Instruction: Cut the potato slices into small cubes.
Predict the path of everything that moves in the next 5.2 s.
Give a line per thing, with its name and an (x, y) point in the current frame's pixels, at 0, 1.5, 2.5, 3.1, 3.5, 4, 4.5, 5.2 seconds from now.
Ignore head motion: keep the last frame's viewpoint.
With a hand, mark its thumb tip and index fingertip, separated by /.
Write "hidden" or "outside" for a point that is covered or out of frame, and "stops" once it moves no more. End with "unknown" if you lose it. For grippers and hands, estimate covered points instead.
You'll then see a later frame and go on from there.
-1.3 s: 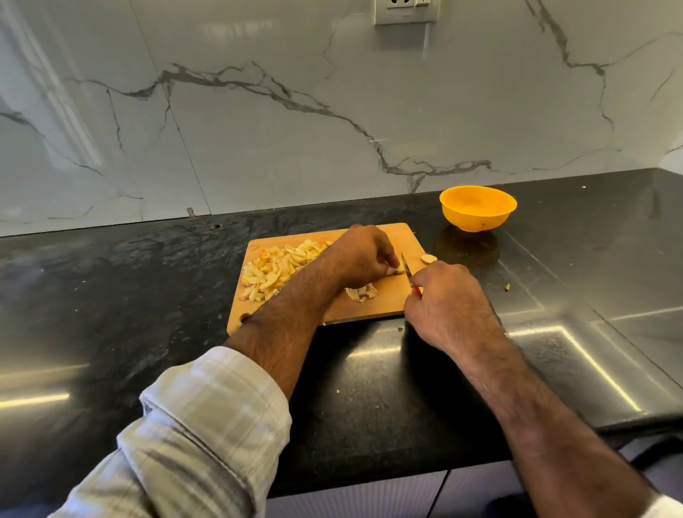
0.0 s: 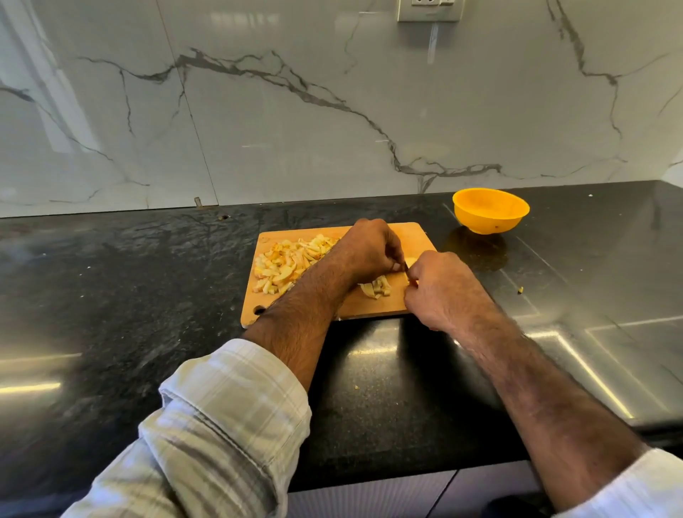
red-handled knife: (411, 279) (413, 277) (403, 279) (482, 275) (441, 285) (431, 276) (439, 276) (424, 287)
potato slices: (407, 264) (401, 267) hidden (448, 264) (417, 267) (412, 269) (414, 267) (415, 263)
left hand: (396, 265)/(401, 260) (398, 268)/(398, 261) (376, 232)/(371, 234) (453, 261)/(446, 256) (415, 266)/(417, 263) (407, 264)/(409, 261) (415, 261)/(408, 260) (407, 262)/(406, 261)
right hand: (409, 288)/(414, 279) (410, 295)/(417, 277) (398, 283)/(401, 269) (479, 274)/(476, 268) (435, 289)/(437, 275) (425, 284)/(427, 273) (433, 275)/(431, 266) (421, 294)/(425, 291)

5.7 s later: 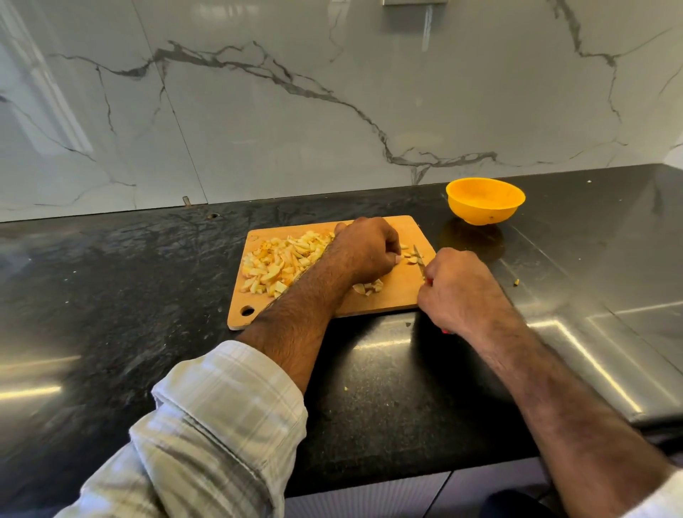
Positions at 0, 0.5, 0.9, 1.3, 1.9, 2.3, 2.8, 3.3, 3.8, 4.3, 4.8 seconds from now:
red-handled knife: (425, 277) (421, 269) (443, 270) (408, 271) (407, 257) (419, 240) (402, 243) (410, 267) (379, 243) (431, 253) (535, 308)
left hand: (399, 254)/(397, 253) (396, 258)/(403, 242) (400, 252)/(404, 249) (368, 218)/(375, 214) (351, 263)/(391, 236) (333, 242)/(373, 205) (331, 253)/(377, 215) (306, 231)/(308, 207) (313, 223)/(311, 201) (357, 244)/(359, 214) (428, 254)/(429, 233)
right hand: (424, 288)/(431, 283) (417, 286)/(423, 274) (433, 275)/(434, 262) (401, 273)/(401, 257) (399, 260)/(408, 250) (420, 233)/(423, 241) (412, 234)/(406, 243) (411, 266)/(412, 267) (381, 241)/(380, 237) (440, 249)/(438, 243) (551, 310)/(541, 306)

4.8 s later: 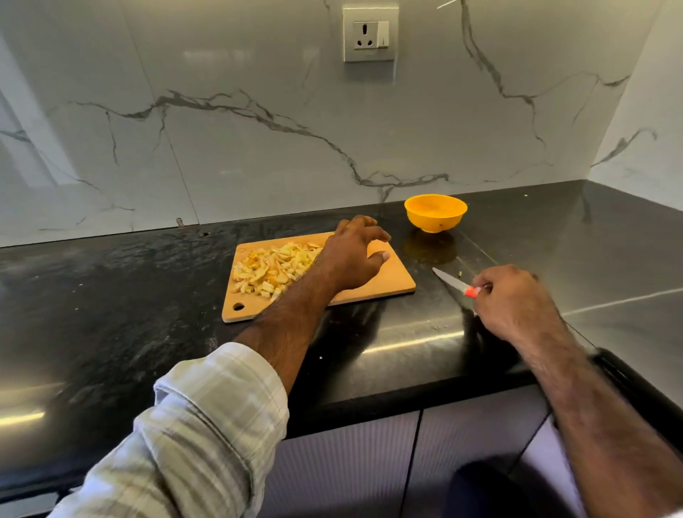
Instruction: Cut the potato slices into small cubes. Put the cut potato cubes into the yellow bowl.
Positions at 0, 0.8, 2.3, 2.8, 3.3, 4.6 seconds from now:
red-handled knife: (472, 292) (436, 289) stops
wooden cutting board: (317, 272) (315, 269) hidden (270, 215) (272, 213) (297, 209)
yellow bowl: (435, 213) (435, 213) (435, 213) (433, 205) (390, 216) (327, 267)
pile of chopped potato: (277, 267) (277, 267) hidden (218, 194) (222, 193) (237, 193)
left hand: (386, 253)/(387, 237) (228, 257)/(213, 263) unknown
right hand: (479, 289)/(473, 288) (378, 260)/(394, 247) unknown

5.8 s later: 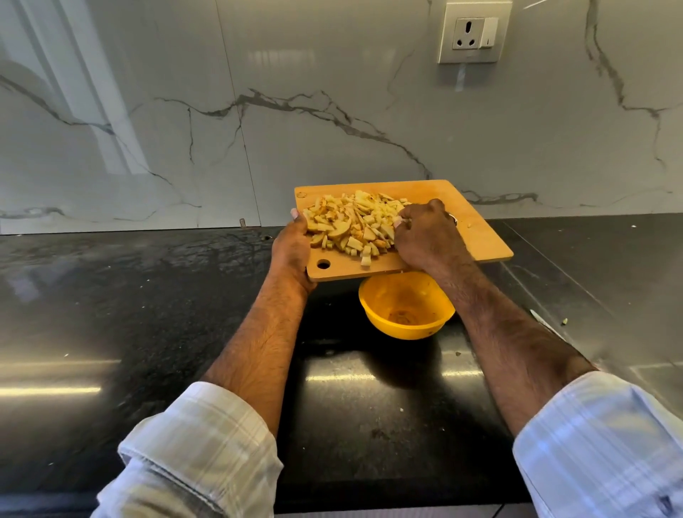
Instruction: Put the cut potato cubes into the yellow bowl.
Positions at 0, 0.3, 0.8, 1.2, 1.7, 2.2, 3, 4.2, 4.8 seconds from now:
wooden cutting board: (393, 228) (391, 230) (398, 232) (395, 236) (399, 237) (394, 237) (396, 238) stops
right hand: (399, 221)/(403, 211) (421, 212)/(433, 209) (398, 232)/(415, 221) (393, 244)/(411, 243) (351, 260)/(384, 207) (367, 260)/(384, 234) (363, 270)/(392, 226) (377, 263)/(390, 243) (374, 272)/(394, 243)

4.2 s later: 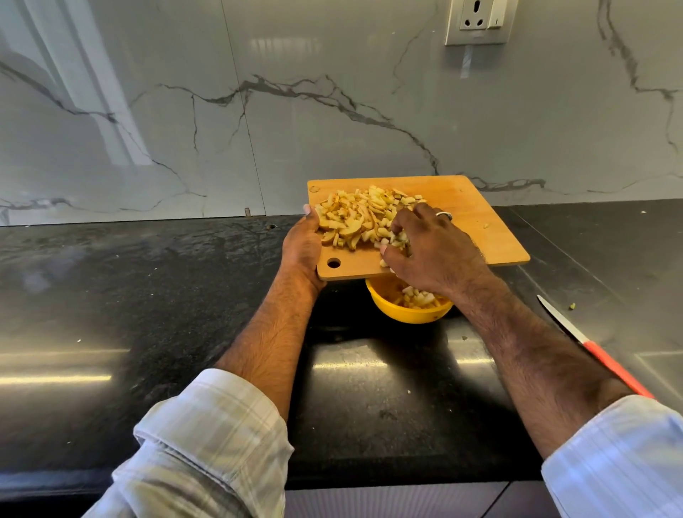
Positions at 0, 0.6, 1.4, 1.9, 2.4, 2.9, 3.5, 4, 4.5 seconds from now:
pile of chopped potato: (363, 217) (364, 217) (357, 218) (360, 219) (355, 220) (351, 217) (350, 216) stops
right hand: (383, 248)/(397, 228) (381, 257)/(401, 228) (379, 236)/(388, 201) (384, 252)/(390, 226) (391, 274)/(393, 247) (436, 237)/(433, 238) (352, 265)/(357, 249) (397, 262)/(398, 259) (393, 253)/(391, 253)

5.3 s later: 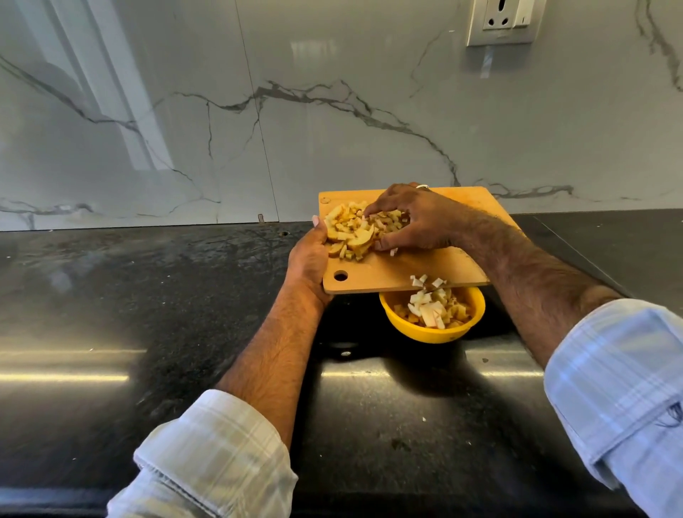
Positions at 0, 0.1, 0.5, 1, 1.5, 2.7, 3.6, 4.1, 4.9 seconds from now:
wooden cutting board: (422, 237) (423, 238) (418, 236) (421, 236) (418, 233) (422, 234) (419, 233) (416, 230) (414, 224)
right hand: (375, 244)/(365, 212) (380, 240)/(373, 213) (392, 250)/(385, 232) (404, 213)/(404, 191) (403, 233)/(388, 223) (403, 258)/(395, 260) (419, 244)/(419, 231) (406, 246)/(408, 220) (465, 220)/(480, 206)

